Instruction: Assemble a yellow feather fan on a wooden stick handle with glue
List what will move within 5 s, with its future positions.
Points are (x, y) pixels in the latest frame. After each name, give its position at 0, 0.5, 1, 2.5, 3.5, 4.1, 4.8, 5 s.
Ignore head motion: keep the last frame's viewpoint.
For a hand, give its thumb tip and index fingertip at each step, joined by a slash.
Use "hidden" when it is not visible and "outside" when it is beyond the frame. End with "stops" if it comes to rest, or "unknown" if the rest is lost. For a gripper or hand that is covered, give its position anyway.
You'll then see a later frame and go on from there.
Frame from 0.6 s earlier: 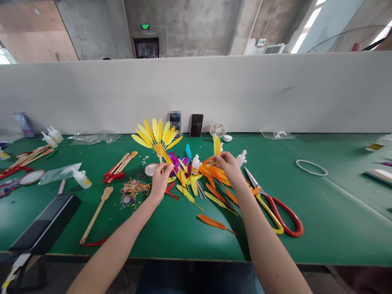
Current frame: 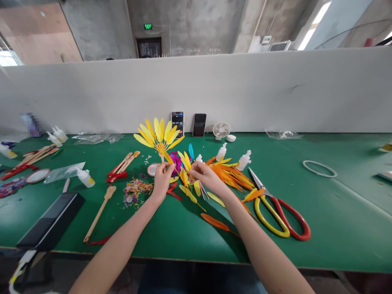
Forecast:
yellow feather fan on wooden handle: (160, 143) (167, 144) (166, 144) (156, 142) (151, 146) (154, 145) (161, 148) (161, 147)
yellow feather: (187, 161) (185, 165) (184, 164) (191, 170) (189, 167) stops
left hand: (176, 164)/(173, 169) (179, 165)/(176, 170) (178, 164)/(173, 171) (170, 161)/(168, 168) (167, 161)/(165, 167) (173, 162)/(170, 167) (177, 165)/(174, 169) (177, 165)/(173, 170)
right hand: (188, 170)/(194, 172) (184, 174)/(191, 174) (181, 175)/(190, 175) (181, 174)/(184, 173) (182, 173)/(186, 177) (183, 171)/(188, 174) stops

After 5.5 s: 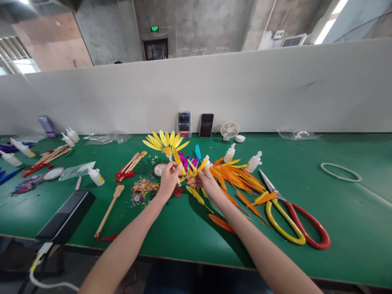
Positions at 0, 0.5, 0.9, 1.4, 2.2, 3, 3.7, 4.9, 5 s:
yellow feather fan on wooden handle: (167, 148) (167, 147) (164, 145) (166, 145) (173, 146) (173, 147) (175, 148) (179, 145) (179, 146)
yellow feather: (177, 157) (178, 156) (175, 155) (177, 155) (178, 160) (172, 162) (174, 163) (170, 167) (170, 167)
yellow feather: (203, 164) (201, 163) (194, 165) hidden hidden hidden hidden hidden hidden
left hand: (183, 165)/(180, 169) (184, 165)/(181, 169) (183, 162)/(180, 167) (183, 164)/(180, 167) (188, 167)/(185, 172) (189, 164)/(184, 172) (188, 164)/(184, 175) (185, 163)/(184, 178) (184, 163)/(184, 178)
right hand: (195, 169)/(196, 169) (194, 170)/(196, 170) (194, 173)/(193, 175) (194, 176)/(194, 176) (187, 174)/(190, 179) (192, 169)/(193, 174) (192, 169)/(194, 174) (200, 171)/(203, 166) (200, 171)/(203, 169)

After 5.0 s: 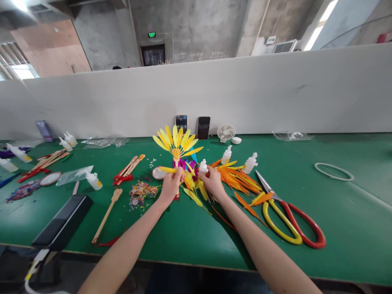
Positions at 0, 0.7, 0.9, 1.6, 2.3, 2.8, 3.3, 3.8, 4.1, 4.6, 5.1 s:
yellow feather fan on wooden handle: (176, 149) (169, 147) (170, 147) (175, 148) (167, 148) (162, 147) (162, 147) (164, 147) (165, 148) (166, 149) (168, 151)
yellow feather: (168, 170) (164, 170) (165, 170) (168, 170) (162, 169) (158, 169) (159, 169) (161, 170) (161, 170) (162, 170) (165, 172)
small white glue bottle: (203, 168) (190, 177) (188, 178) (202, 168) (206, 167) (202, 160) (198, 153) (194, 158) stops
left hand: (182, 165)/(182, 180) (178, 163)/(183, 173) (179, 163)/(183, 174) (183, 165)/(183, 180) (174, 163)/(178, 177) (169, 162)/(172, 175) (170, 163)/(171, 178) (172, 164)/(172, 178) (172, 165)/(172, 180) (173, 167)/(173, 180) (175, 169)/(176, 181)
right hand: (198, 173)/(201, 171) (178, 188)/(182, 187) (179, 189)/(182, 187) (189, 173)/(191, 175) (194, 168)/(196, 171) unknown

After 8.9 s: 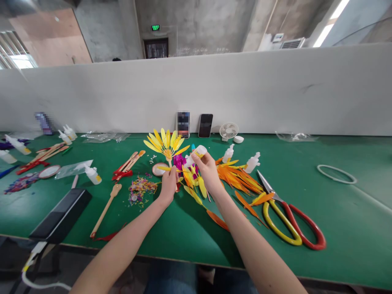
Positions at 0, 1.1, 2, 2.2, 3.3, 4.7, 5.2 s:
yellow feather fan on wooden handle: (168, 149) (169, 151) (170, 150) (171, 151) (170, 149) (151, 139) (146, 139)
yellow feather: (165, 168) (165, 168) (166, 169) (166, 169) (166, 168) (152, 161) (147, 160)
small white glue bottle: (197, 155) (195, 155) (195, 155) (195, 155) (192, 156) (193, 165) (189, 175)
left hand: (174, 166)/(176, 178) (176, 166)/(177, 178) (177, 166)/(179, 179) (177, 166)/(179, 179) (177, 165)/(177, 179) (162, 155)/(165, 169) (156, 154)/(161, 166)
right hand: (192, 153)/(193, 153) (193, 155)/(192, 152) (193, 154)/(192, 153) (193, 155)/(193, 154) (191, 155)/(191, 153) (194, 157)/(194, 158) (190, 161)/(185, 172)

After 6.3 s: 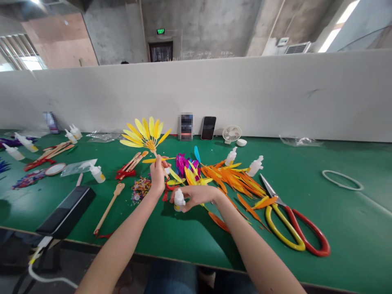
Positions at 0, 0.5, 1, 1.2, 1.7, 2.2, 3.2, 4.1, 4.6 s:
yellow feather fan on wooden handle: (149, 141) (169, 139) (191, 145) (193, 146) (194, 147) stops
yellow feather: (151, 161) (163, 161) (175, 164) stops
left hand: (160, 154)/(165, 166) (175, 156)/(178, 170) (187, 164)/(191, 178) (188, 164)/(195, 176) (188, 165)/(196, 176) (189, 165)/(188, 183) stops
right hand: (183, 213)/(178, 206) (183, 170)/(186, 169) (195, 157)/(195, 159) (196, 156)/(197, 159) (197, 155)/(199, 160) (193, 157)/(192, 160) stops

